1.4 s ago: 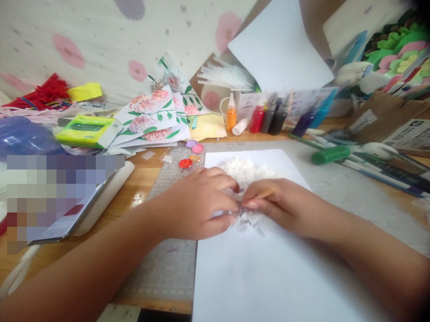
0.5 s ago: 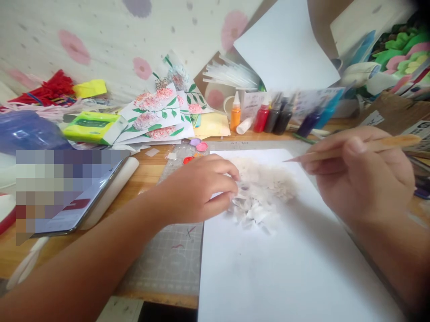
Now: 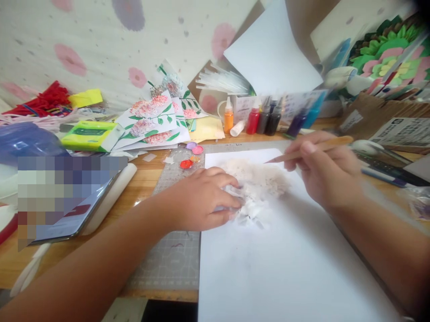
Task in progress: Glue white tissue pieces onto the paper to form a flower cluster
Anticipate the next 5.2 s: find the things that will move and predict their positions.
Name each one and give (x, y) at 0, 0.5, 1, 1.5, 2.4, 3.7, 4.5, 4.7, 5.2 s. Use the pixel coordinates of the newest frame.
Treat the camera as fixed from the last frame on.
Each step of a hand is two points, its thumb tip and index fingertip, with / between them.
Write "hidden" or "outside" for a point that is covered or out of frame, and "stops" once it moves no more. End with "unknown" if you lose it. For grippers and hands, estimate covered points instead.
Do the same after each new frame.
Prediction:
wooden stick tool: (310, 150) (281, 153) (296, 154) (293, 152) (287, 157) (289, 176) (295, 168) (288, 176) (286, 183)
white tissue piece: hidden hidden (197, 182) (197, 182) (208, 179) hidden (242, 219) (243, 218) (230, 191)
left hand: (233, 215)/(241, 214) (232, 192)/(247, 180) unknown
right hand: (301, 147)/(288, 157) (274, 157)/(263, 159) (291, 141)/(277, 139) (282, 151)/(269, 149) (279, 156)/(268, 152) (276, 173)/(272, 196) (284, 164)/(273, 185) (276, 178)/(273, 197) (272, 190)/(272, 203)

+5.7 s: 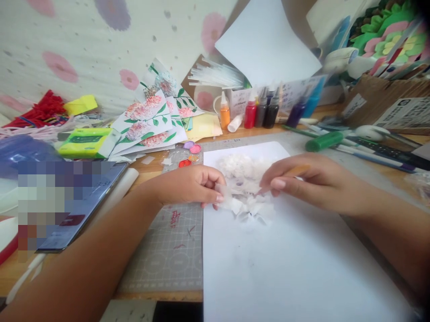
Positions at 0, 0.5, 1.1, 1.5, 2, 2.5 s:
wooden stick tool: (286, 177) (282, 182) (283, 186) (285, 191) (267, 214) (264, 211)
white tissue piece: (225, 197) (201, 204) (229, 217) (238, 209) (239, 203) (241, 201)
left hand: (224, 202)/(220, 202) (205, 213)/(190, 212) (219, 215)/(224, 220) (231, 214)/(229, 217) (233, 213)/(227, 211) (233, 207)/(235, 206)
right hand: (270, 185)/(270, 197) (270, 189)/(273, 201) (268, 195)/(263, 200) (270, 199)/(267, 203) (249, 218)/(248, 219) (250, 214)/(249, 216)

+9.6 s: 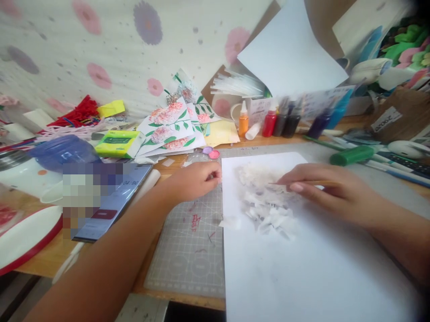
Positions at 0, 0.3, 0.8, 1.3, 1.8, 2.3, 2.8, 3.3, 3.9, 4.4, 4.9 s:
wooden stick tool: (306, 184) (308, 186) (300, 198) (308, 203) (308, 195) (319, 189) (336, 185) (311, 195) (317, 191) (302, 195) (297, 196)
white tissue piece: (219, 178) (241, 195) (235, 208) (237, 205) (238, 208) (264, 219) (281, 205) (280, 207) (280, 205) (273, 199) hidden
left hand: (220, 180)/(217, 183) (241, 188)/(242, 187) (238, 200)/(251, 186) (239, 195)/(250, 190) (243, 198)/(239, 201) (266, 204)/(255, 200) (281, 198)/(270, 194) (279, 203)/(272, 198) (279, 201)/(271, 198) (280, 201)/(273, 197) (244, 167)/(237, 171)
right hand: (291, 189)/(279, 187) (292, 192)/(281, 191) (285, 204)/(284, 206) (292, 209)/(293, 215) (290, 199)/(291, 206) (302, 187)/(301, 200) (314, 183)/(316, 201) (292, 196)/(297, 203) (296, 194)/(298, 202) (288, 199)/(289, 207) (282, 198)/(287, 207)

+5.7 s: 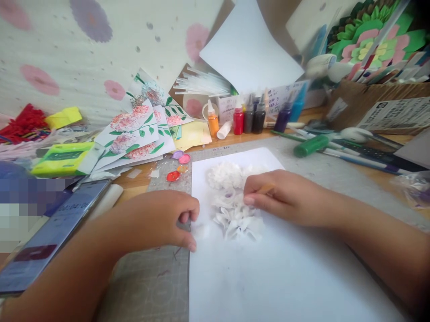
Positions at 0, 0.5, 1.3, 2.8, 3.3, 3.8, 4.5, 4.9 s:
wooden stick tool: (261, 191) (272, 183) (270, 195) (274, 196) (271, 198) (281, 198) (296, 169) (285, 179)
white tissue piece: (200, 231) (200, 223) hidden (195, 224) (195, 224) (195, 224) (198, 221) (199, 219)
left hand: (193, 246)/(188, 223) (192, 229)/(180, 229) (229, 203)/(233, 198) unknown
right hand: (244, 201)/(255, 209) (253, 187)/(259, 198) (268, 191)/(265, 197) (266, 205)/(277, 217) (264, 206)/(279, 220) (266, 210)/(274, 224) (280, 168)/(256, 184) (278, 170)/(267, 200)

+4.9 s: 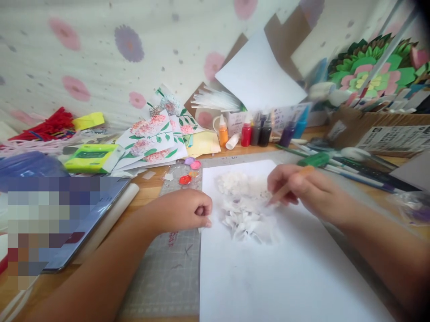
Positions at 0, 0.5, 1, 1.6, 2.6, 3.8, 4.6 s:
wooden stick tool: (289, 186) (282, 181) (292, 174) (285, 185) (254, 190) (248, 206) (242, 196)
white tissue piece: (208, 220) (220, 208) (218, 201) (222, 198) (227, 203) (237, 205) (232, 191)
left hand: (210, 223)/(200, 221) (217, 207)/(210, 208) (217, 202)/(220, 197) (221, 200)/(222, 198) (227, 203)/(225, 209) (240, 203)/(233, 221) (236, 193)/(232, 201)
right hand: (283, 177)/(273, 204) (273, 179)/(264, 190) (277, 170)/(274, 175) (268, 187)/(275, 195) (259, 195)/(248, 200) (256, 208)/(263, 224) (250, 209)/(255, 219)

